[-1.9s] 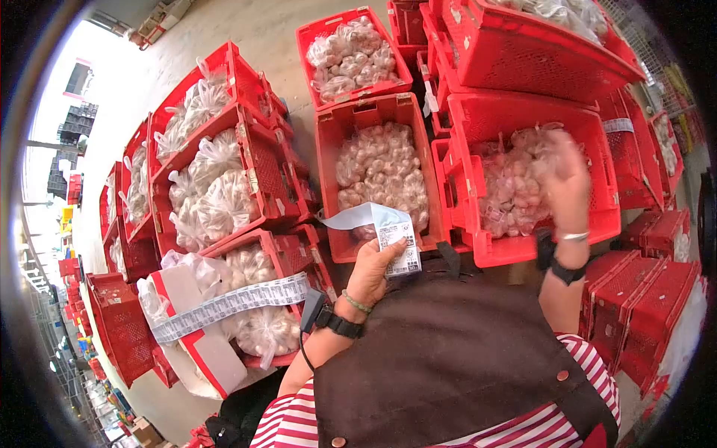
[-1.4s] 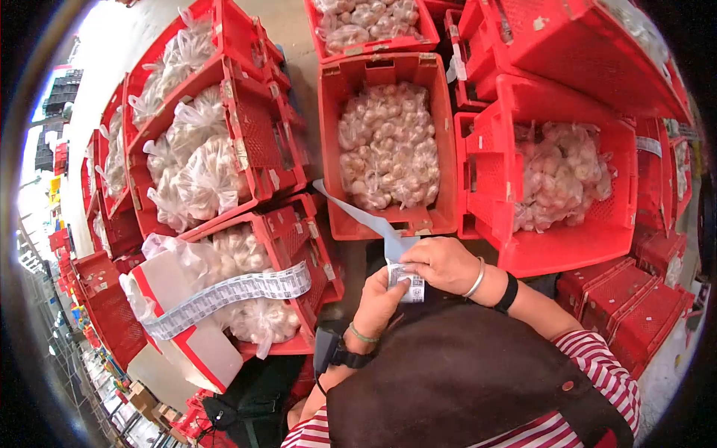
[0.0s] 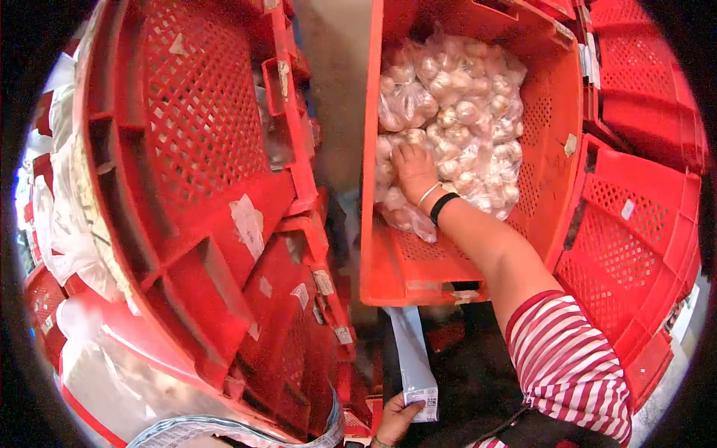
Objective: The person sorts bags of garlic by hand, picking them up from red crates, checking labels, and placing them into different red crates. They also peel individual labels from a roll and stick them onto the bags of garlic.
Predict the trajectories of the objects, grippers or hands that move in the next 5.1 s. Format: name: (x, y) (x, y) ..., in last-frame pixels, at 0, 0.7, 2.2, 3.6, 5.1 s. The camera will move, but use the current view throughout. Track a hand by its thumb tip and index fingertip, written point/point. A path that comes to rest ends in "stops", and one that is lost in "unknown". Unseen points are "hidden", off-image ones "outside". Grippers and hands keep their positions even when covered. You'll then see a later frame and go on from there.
strip of labels on blue backing: (418, 392) (457, 407) outside (458, 319) hidden
clear bag of garlic: (450, 140) (450, 140) (450, 140) (450, 140) (608, 203)
left hand: (423, 404)/(425, 390) (459, 424)/(464, 419) outside/(606, 434) (463, 341)/(463, 319) unknown
right hand: (403, 165)/(398, 150) (413, 186)/(413, 167) unknown

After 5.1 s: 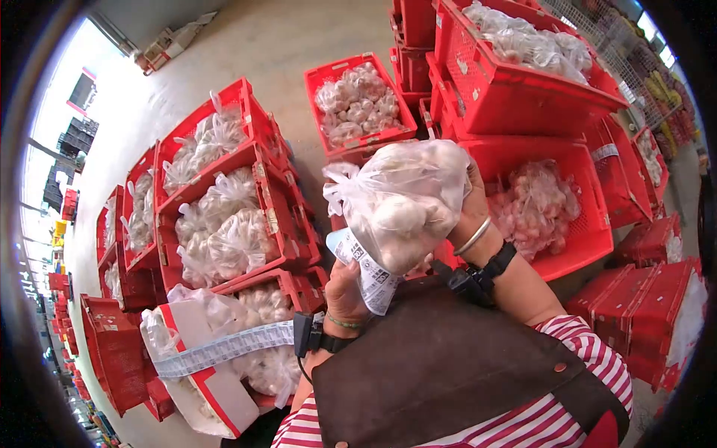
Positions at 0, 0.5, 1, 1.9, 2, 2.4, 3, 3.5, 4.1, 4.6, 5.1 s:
strip of labels on blue backing: (367, 272) (371, 283) (395, 293) (404, 271) (406, 263) (375, 259) (363, 282) (368, 280) (395, 308) (380, 262) (377, 280)
clear bag of garlic: (403, 205) (396, 223) (428, 239) (540, 199) (541, 203) (541, 203) hidden hidden hidden hidden hidden
clear bag of garlic: hidden hidden hidden (400, 209) (400, 209) (400, 209) (400, 209) (395, 219) (507, 175) (543, 191) (543, 191)
left hand: (355, 266)/(372, 226) (381, 297)/(365, 264) (414, 315)/(409, 280) (413, 271)/(414, 265) (416, 266)/(416, 258) (386, 270)/(385, 261) (369, 285)/(368, 281) (373, 282)/(374, 280) (399, 320)/(405, 317) (386, 275)/(391, 274) (375, 285)/(377, 276)
right hand: (466, 153)/(437, 147) (432, 175)/(397, 187) (442, 178)/(399, 188) (540, 197)/(545, 183) (461, 228)/(461, 209) (378, 249)/(377, 245) (387, 198)/(389, 197) (381, 221)/(380, 214) (503, 169)/(506, 164) (385, 267)/(382, 257) (379, 250)/(379, 253)

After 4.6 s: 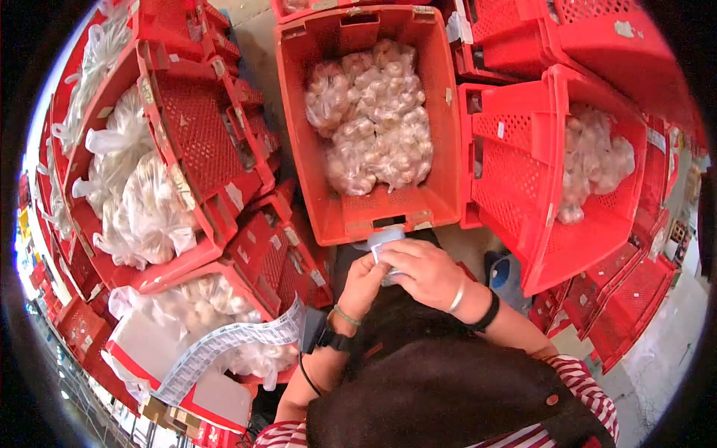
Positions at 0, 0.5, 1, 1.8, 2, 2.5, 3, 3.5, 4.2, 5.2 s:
strip of labels on blue backing: (387, 246) (373, 252) (357, 251) (382, 284) (413, 307) (412, 398) outside outside outside (458, 438)
clear bag of garlic: (327, 104) (327, 104) (327, 104) (323, 104) (350, 136) (553, 365) (516, 382) (467, 368) (529, 351) (463, 322)
white printed label: (384, 249) (373, 213) (357, 164) (333, 95) hidden hidden hidden hidden hidden hidden
left hand: (393, 263)/(399, 257) (370, 262)/(373, 244) (356, 261)/(357, 249) (381, 296)/(391, 289) (416, 334)/(428, 324) (416, 432)/(455, 348) outside/(458, 408) outside/(443, 440) outside/(506, 423) outside/(456, 404)
right hand: (401, 272)/(396, 254) (376, 202)/(375, 205) (343, 90)/(345, 87) (336, 105)/(336, 87) (405, 137)/(377, 99) (670, 321)/(664, 317) (603, 398)/(579, 395) (571, 320)/(517, 339) (548, 375)/(527, 351) (580, 314)/(532, 337)

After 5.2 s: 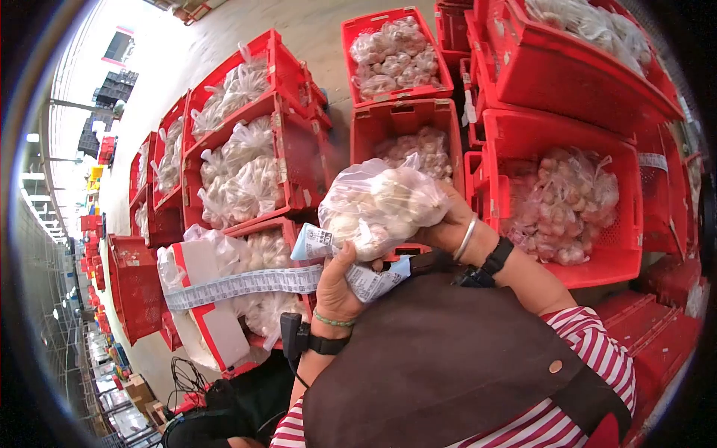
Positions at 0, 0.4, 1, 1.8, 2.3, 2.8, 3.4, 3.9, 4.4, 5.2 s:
strip of labels on blue backing: (358, 272) (376, 256) (366, 260) (381, 228) (364, 234) (363, 246) (376, 251) (381, 246) (380, 244) (331, 224)
clear bag of garlic: (381, 207) (504, 184) (586, 187) (571, 187) stops
clear bag of garlic: hidden hidden hidden (431, 171) (431, 171) (431, 171) (431, 171) (431, 171) (426, 173) (377, 206)
white printed label: hidden hidden hidden (378, 215) (363, 233) (404, 197) (430, 151) hidden hidden (396, 161)
left hand: (349, 244)/(359, 227) (391, 269)/(393, 255) (380, 290)/(380, 283) (389, 249)/(391, 232) (373, 246)/(376, 235) (364, 251)/(367, 244) (378, 256)/(380, 252) (382, 250)/(385, 247) (381, 247)/(384, 245) (318, 209)/(336, 197)
right hand: (418, 173)/(389, 179) (552, 180)/(529, 160) (594, 197)/(604, 191) (526, 212)/(532, 192) (372, 231)/(371, 223) (410, 197)/(408, 197) (432, 154)/(433, 153) (428, 152)/(428, 149) (426, 158)/(428, 149) (391, 165)/(383, 152)

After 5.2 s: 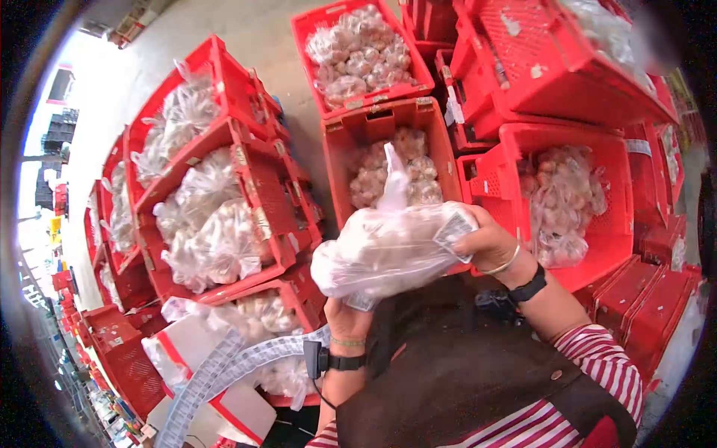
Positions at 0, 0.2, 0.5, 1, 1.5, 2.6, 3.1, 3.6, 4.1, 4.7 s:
strip of labels on blue backing: (361, 300) (369, 307) (383, 318) (413, 339) (449, 363) (456, 336) (411, 304) (396, 300) (396, 297) (411, 314)
clear bag of garlic: (390, 249) (388, 246) (407, 251) (414, 238) (420, 235) (569, 188) stops
clear bag of garlic: (421, 216) (421, 216) (421, 216) (421, 216) (421, 216) (421, 216) (421, 216) (421, 216) (419, 211) (401, 204)
white printed label: (455, 234) (512, 259) (520, 274) (540, 273) (523, 260) hidden hidden hidden hidden hidden
white printed label: hidden hidden hidden hidden hidden (450, 329) (404, 302) (422, 196) hidden hidden
left hand: (341, 288)/(353, 261) (346, 349)/(360, 287) (431, 372)/(433, 302) (451, 352)/(447, 307) (439, 325)/(453, 280) (453, 330)/(460, 320) (415, 308)/(416, 303) (398, 307)/(401, 302) (399, 300)/(401, 297) (417, 329)/(426, 325)
right hand: (456, 245)/(428, 215) (517, 281)/(469, 242) (526, 295)/(494, 259) (548, 296)/(505, 248) (525, 287)/(498, 252) (467, 337)/(463, 323) (416, 301)/(411, 294) (423, 196)/(423, 196) (409, 195)/(409, 183) (413, 202)/(418, 186)

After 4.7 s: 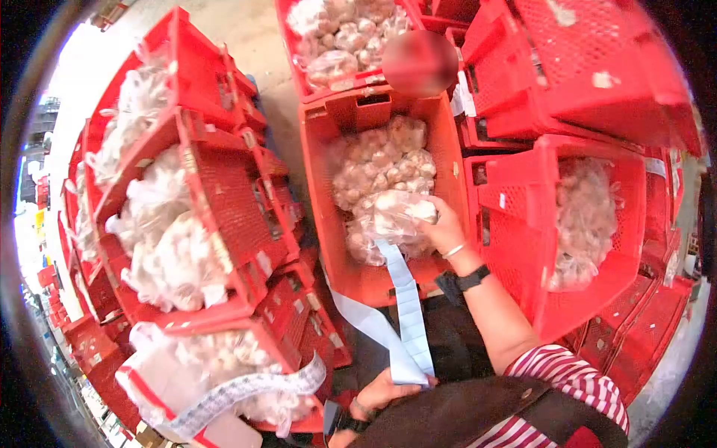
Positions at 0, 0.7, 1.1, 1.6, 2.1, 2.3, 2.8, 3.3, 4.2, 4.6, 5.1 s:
strip of labels on blue backing: (410, 364) outside outside outside outside outside outside (438, 437) (438, 397) (396, 352) (380, 319)
clear bag of garlic: (398, 218) (542, 340) (456, 350) (436, 339) (440, 335) (441, 326) (442, 289) (545, 235) (587, 216) (587, 216) hidden
white printed label: hidden hidden hidden (590, 395) (584, 418) (581, 413) hidden hidden hidden hidden hidden
white printed label: hidden hidden hidden hidden hidden hidden hidden (443, 435) (432, 394) (396, 309) hidden
left hand: (418, 383)/(427, 376) outside/(525, 409) outside/(447, 443) outside outside outside outside/(451, 411) (459, 442)/(468, 400) (437, 399)/(441, 382) (399, 360)/(400, 343) (383, 327)/(384, 316)
right hand: (415, 219)/(422, 198) (669, 322)/(649, 385) (627, 366)/(529, 394) (561, 413)/(509, 388) (565, 447)/(501, 418) (570, 436)/(510, 414) (592, 389)/(538, 394) (613, 353)/(637, 327) (446, 399)/(439, 388) (401, 295)/(398, 297) (412, 164)/(412, 160)

